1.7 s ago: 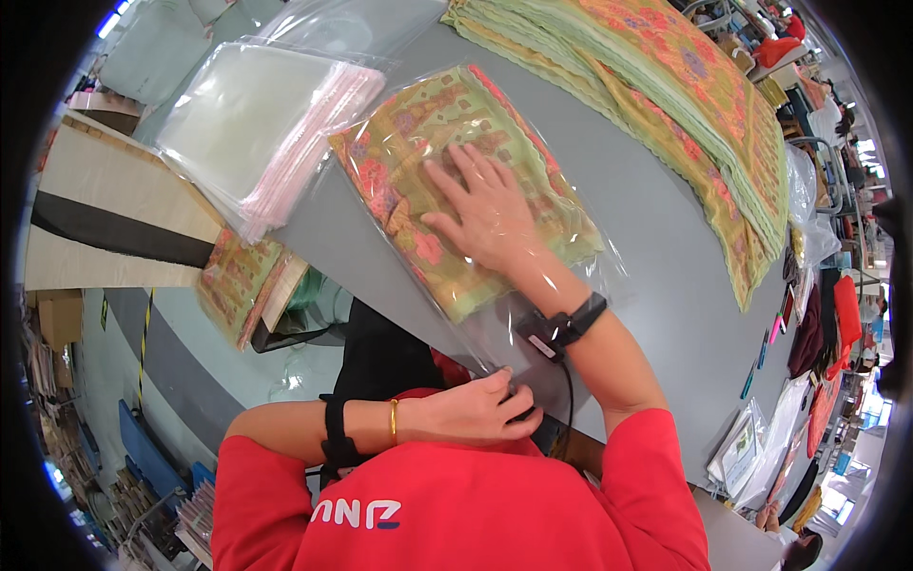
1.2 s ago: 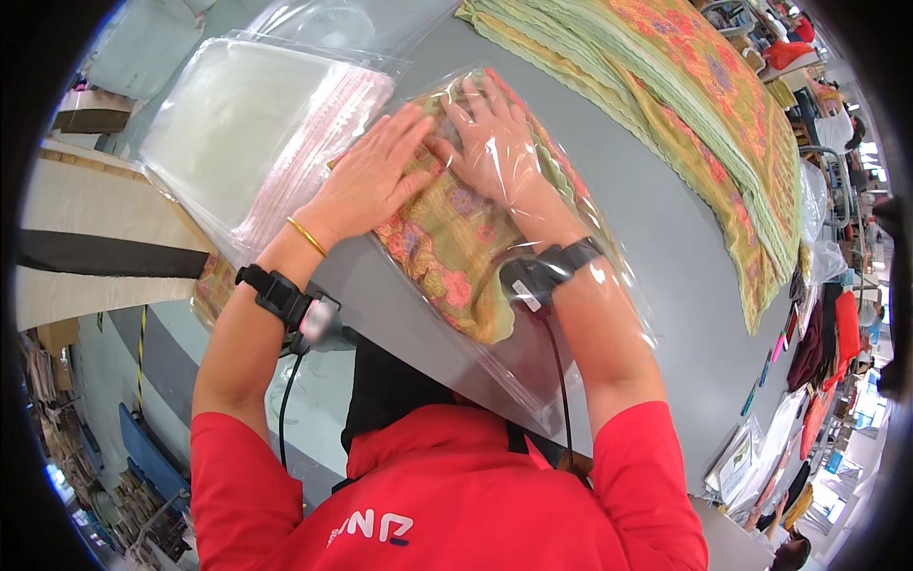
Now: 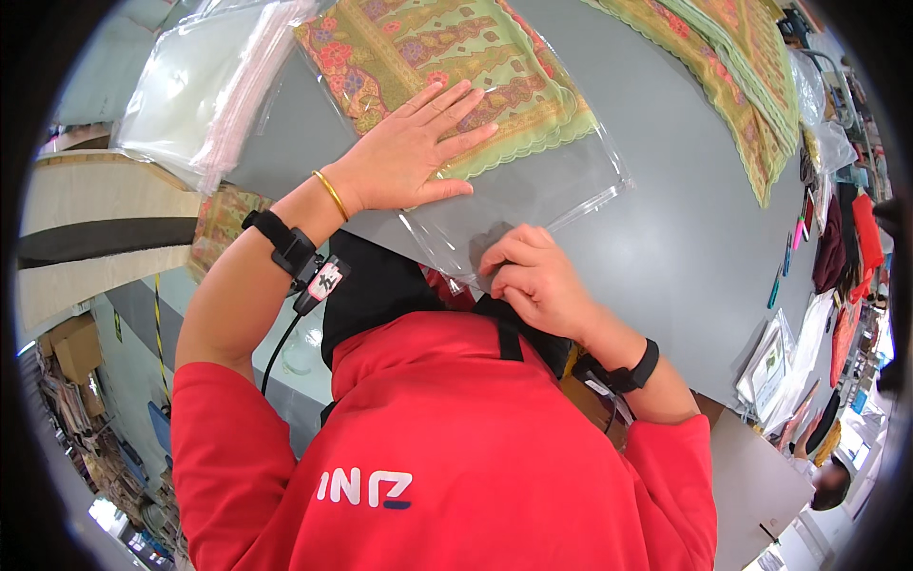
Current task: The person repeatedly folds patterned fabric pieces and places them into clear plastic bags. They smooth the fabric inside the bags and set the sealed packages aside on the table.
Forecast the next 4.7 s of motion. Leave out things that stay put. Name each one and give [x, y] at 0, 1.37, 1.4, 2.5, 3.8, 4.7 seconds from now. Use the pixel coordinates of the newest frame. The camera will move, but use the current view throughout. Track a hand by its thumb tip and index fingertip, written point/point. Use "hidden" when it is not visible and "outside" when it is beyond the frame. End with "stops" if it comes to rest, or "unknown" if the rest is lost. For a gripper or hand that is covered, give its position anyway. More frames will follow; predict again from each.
green and orange floral scarf: [445, 79] [442, 99] [444, 100] [217, 274] hidden hidden
clear plastic bag: [464, 107] [443, 102] [446, 102] [217, 274] hidden hidden
green and orange floral scarf: [742, 36] [742, 36] [742, 36] [742, 36] [742, 36] outside
left hand: [464, 184]/[492, 126] [372, 219]/[361, 224] [373, 216]/[362, 221] [162, 349]/[169, 329] [260, 46]/[264, 35] unknown
right hand: [506, 290]/[489, 285] [588, 152]/[596, 155] [589, 151]/[596, 151] [217, 198]/[197, 170] [682, 175]/[686, 179] outside

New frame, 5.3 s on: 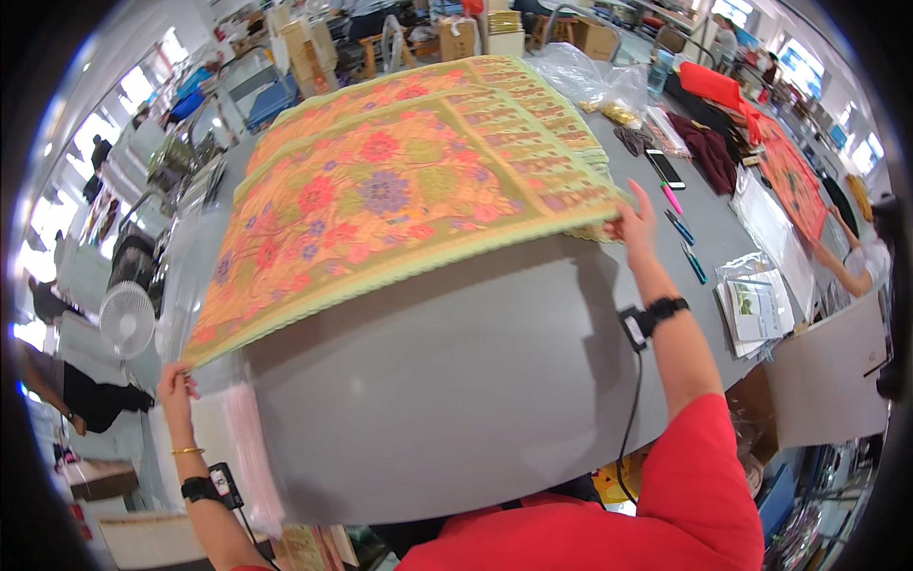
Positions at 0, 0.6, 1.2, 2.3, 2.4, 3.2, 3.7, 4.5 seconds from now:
green and orange floral scarf: [378, 200] [450, 355] [475, 403] [452, 390] [429, 395] [423, 381] [421, 396] [398, 385]
left hand: [179, 370]/[186, 364] [255, 533]/[255, 532] [245, 392]/[248, 388] [293, 477]/[287, 484] [243, 466]/[246, 470] [453, 493]/[450, 484] [429, 487]/[415, 478] [217, 442]/[222, 442]
right hand: [620, 204]/[623, 187] [739, 395]/[733, 389] [686, 271]/[692, 265] [286, 374]/[278, 362] [261, 370]/[257, 358] [461, 335]/[443, 341] [407, 343]/[400, 333] [270, 275]/[266, 274]

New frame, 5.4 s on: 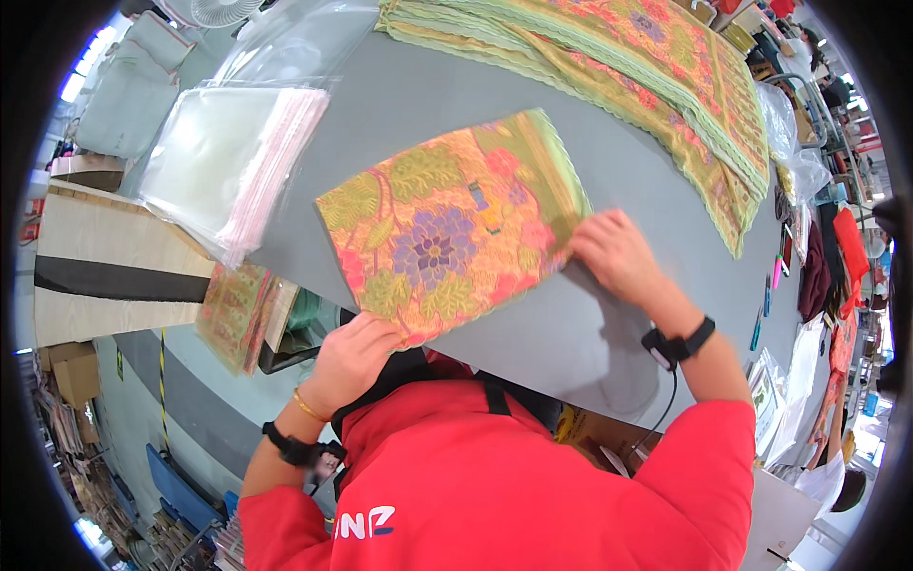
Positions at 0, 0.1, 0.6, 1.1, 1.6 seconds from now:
green and orange floral scarf: [449, 228] [462, 260] [518, 271] [517, 250] [521, 252]
left hand: [395, 351]/[394, 340] [368, 357]/[370, 347] [450, 148]/[450, 139] [437, 285]/[432, 273] [248, 181]/[239, 178]
right hand: [579, 255]/[568, 244] [584, 303]/[574, 292] [640, 245]/[638, 252] [467, 256]/[458, 205] [477, 246]/[465, 230]

